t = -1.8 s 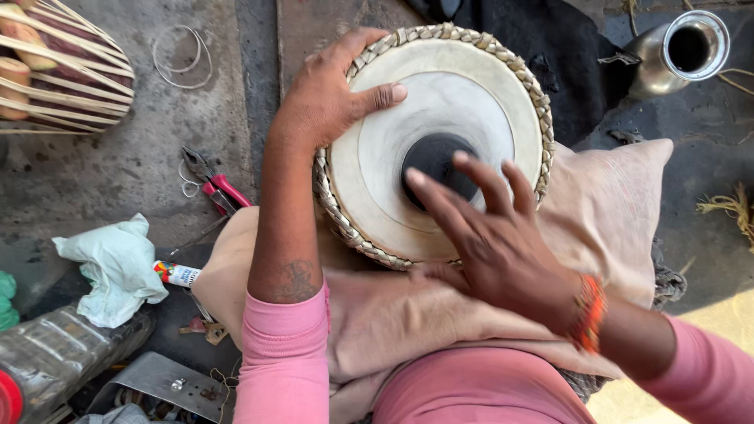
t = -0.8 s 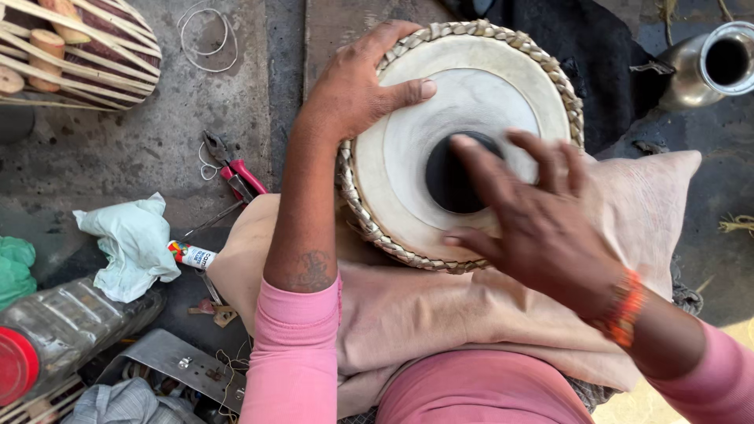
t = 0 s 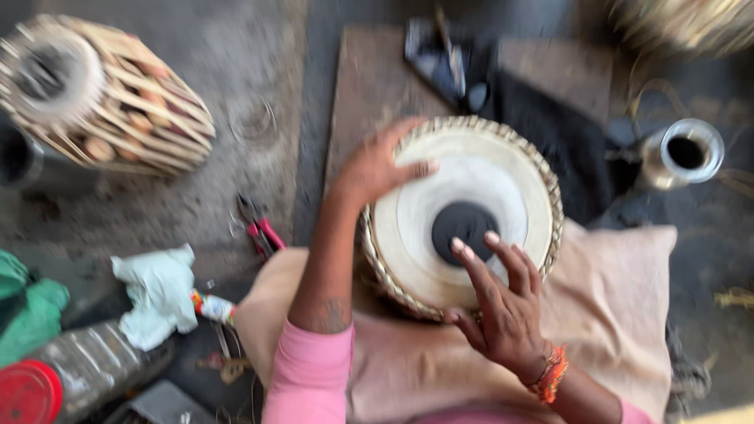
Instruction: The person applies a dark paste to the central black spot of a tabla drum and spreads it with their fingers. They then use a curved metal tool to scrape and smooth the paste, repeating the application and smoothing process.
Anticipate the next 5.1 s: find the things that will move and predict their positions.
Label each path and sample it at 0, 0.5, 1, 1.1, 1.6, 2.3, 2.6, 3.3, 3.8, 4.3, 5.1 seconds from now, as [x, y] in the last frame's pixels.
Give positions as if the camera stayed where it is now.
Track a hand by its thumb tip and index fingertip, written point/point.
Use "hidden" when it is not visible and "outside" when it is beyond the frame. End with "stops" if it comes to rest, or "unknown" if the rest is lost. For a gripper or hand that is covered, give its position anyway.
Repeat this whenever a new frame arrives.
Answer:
left hand: [437, 168]/[422, 117] [444, 163]/[428, 102] [445, 169]/[437, 115] [447, 168]/[440, 115] [448, 168]/[439, 114] [448, 170]/[438, 118] [449, 171]/[438, 116] [449, 173]/[437, 117] [448, 170]/[436, 116] [442, 170]/[427, 115] [444, 169]/[436, 117]
right hand: [447, 310]/[469, 246] [526, 213]/[554, 158] [491, 302]/[520, 222] [483, 290]/[513, 209] [463, 286]/[480, 208] [474, 330]/[489, 237] [483, 292]/[504, 210] [462, 325]/[478, 235] [456, 316]/[473, 228] [468, 291]/[497, 234] [479, 279]/[501, 199]

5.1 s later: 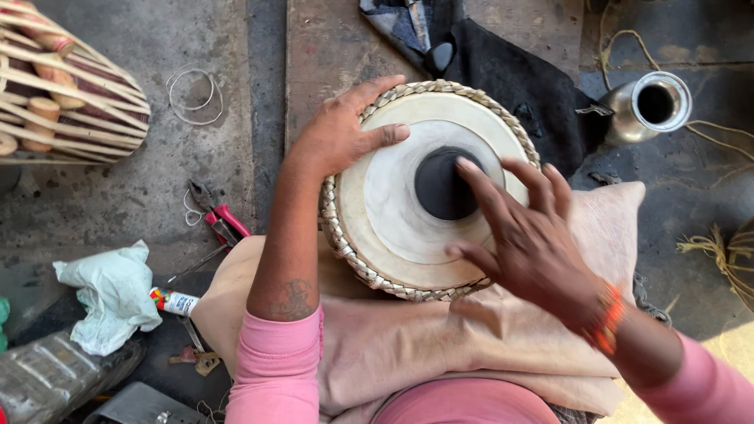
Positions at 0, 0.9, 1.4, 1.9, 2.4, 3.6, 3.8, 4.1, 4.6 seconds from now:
left hand: [408, 137]/[396, 79] [409, 136]/[396, 78] [411, 135]/[401, 71] [409, 123]/[404, 75] [410, 128]/[406, 87] [412, 127]/[404, 86] [410, 129]/[403, 88] [405, 123]/[388, 94] [412, 117]/[412, 84]
right hand: [449, 253]/[468, 167] [444, 263]/[464, 169] [438, 269]/[460, 191] [481, 230]/[481, 165] [432, 239]/[438, 153] [417, 254]/[424, 164] [443, 247]/[462, 157] [465, 246]/[484, 176] [452, 281]/[438, 200]

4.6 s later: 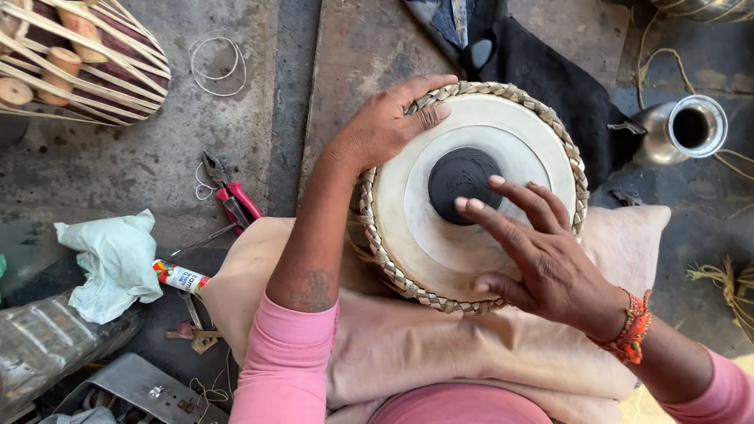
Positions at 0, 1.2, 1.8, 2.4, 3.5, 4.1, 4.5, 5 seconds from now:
tabla drum with cream head and braided rim: [471, 197] [467, 191] [475, 184] [475, 188] [453, 187] stops
left hand: [449, 113]/[451, 78] [431, 95]/[400, 73] [453, 113]/[446, 68] [453, 116]/[445, 71] [437, 123]/[428, 65] stops
right hand: [474, 288]/[471, 203] [513, 233]/[536, 170] [444, 295]/[449, 209] [461, 266]/[495, 183] [438, 303]/[444, 215] [455, 271]/[486, 182] [451, 325]/[458, 229] [432, 295]/[442, 201]

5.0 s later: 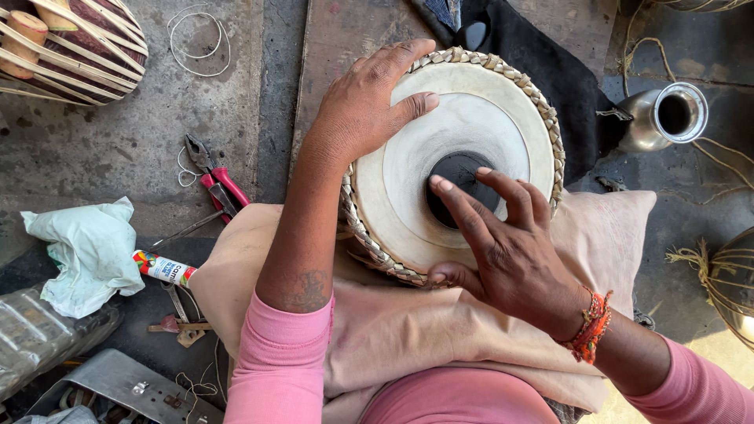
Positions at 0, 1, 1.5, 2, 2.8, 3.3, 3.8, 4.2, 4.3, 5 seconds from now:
tabla drum with cream head and braided rim: [451, 167] [452, 168] [433, 175] stops
left hand: [436, 103]/[425, 43] [390, 92]/[370, 63] [287, 86]/[269, 94] [190, 141]/[197, 147] [139, 266]/[115, 242] outside outside [254, 157]/[243, 148] [252, 156]/[239, 147] [167, 130]/[151, 117]
right hand: [429, 278]/[440, 183] [485, 219]/[524, 166] [642, 215]/[667, 199] [586, 172]/[606, 151] [555, 144]/[565, 128] [550, 149]/[560, 128] [541, 152]/[552, 129] [512, 140]/[520, 117] [511, 140]/[519, 118] [520, 133]/[525, 117]

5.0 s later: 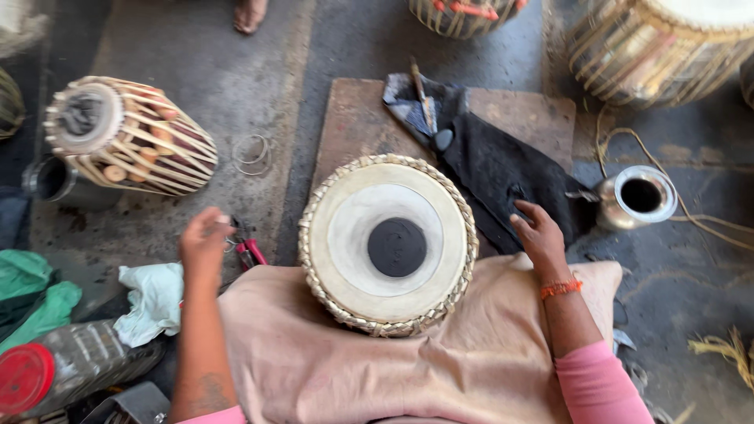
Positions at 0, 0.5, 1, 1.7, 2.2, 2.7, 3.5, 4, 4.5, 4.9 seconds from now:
curved metal scraper strip: hidden hidden hidden hidden hidden hidden [233, 180] [218, 175] [358, 61] [535, 172]
left hand: [223, 218]/[216, 209] outside outside outside outside outside [230, 196]/[222, 184] [230, 188]/[223, 187] [356, 102]/[350, 101] [527, 175]/[527, 174]
right hand: [512, 216]/[517, 202] [510, 214]/[517, 199] [513, 214]/[518, 199] [514, 215]/[519, 201] [514, 215]/[520, 201] [516, 215]/[522, 202] [532, 227]/[539, 214] [531, 232]/[536, 219] [512, 213]/[519, 200] [567, 176]/[556, 154]

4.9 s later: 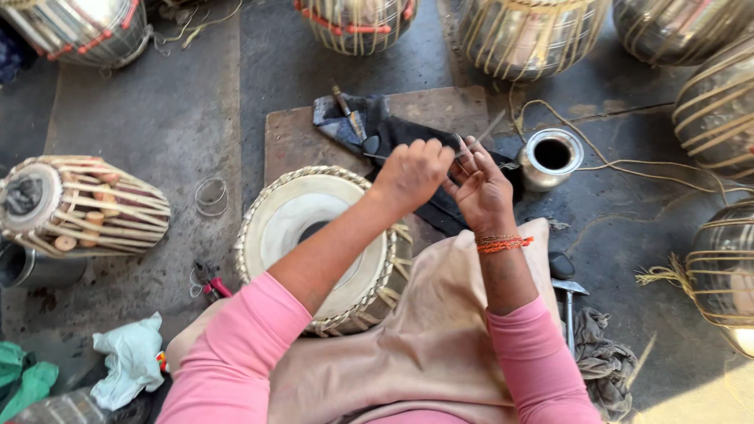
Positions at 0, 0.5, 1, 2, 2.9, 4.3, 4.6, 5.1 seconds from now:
curved metal scraper strip: [445, 157] [462, 157] [455, 156] [475, 143] [447, 160] [448, 149] [468, 191] [481, 197]
left hand: [440, 161]/[439, 160] [451, 164]/[448, 161] [441, 159]/[451, 141] [462, 149]/[459, 142] [456, 158]/[457, 156] [449, 164]/[449, 147] [459, 216]/[467, 175] [466, 221]/[469, 197]
right hand: [479, 154]/[468, 137] [493, 154]/[493, 146] [499, 153]/[497, 144] [516, 138]/[514, 138] [505, 154]/[486, 146] [449, 171]/[448, 163] [524, 134]/[523, 129] [547, 149]/[539, 144]

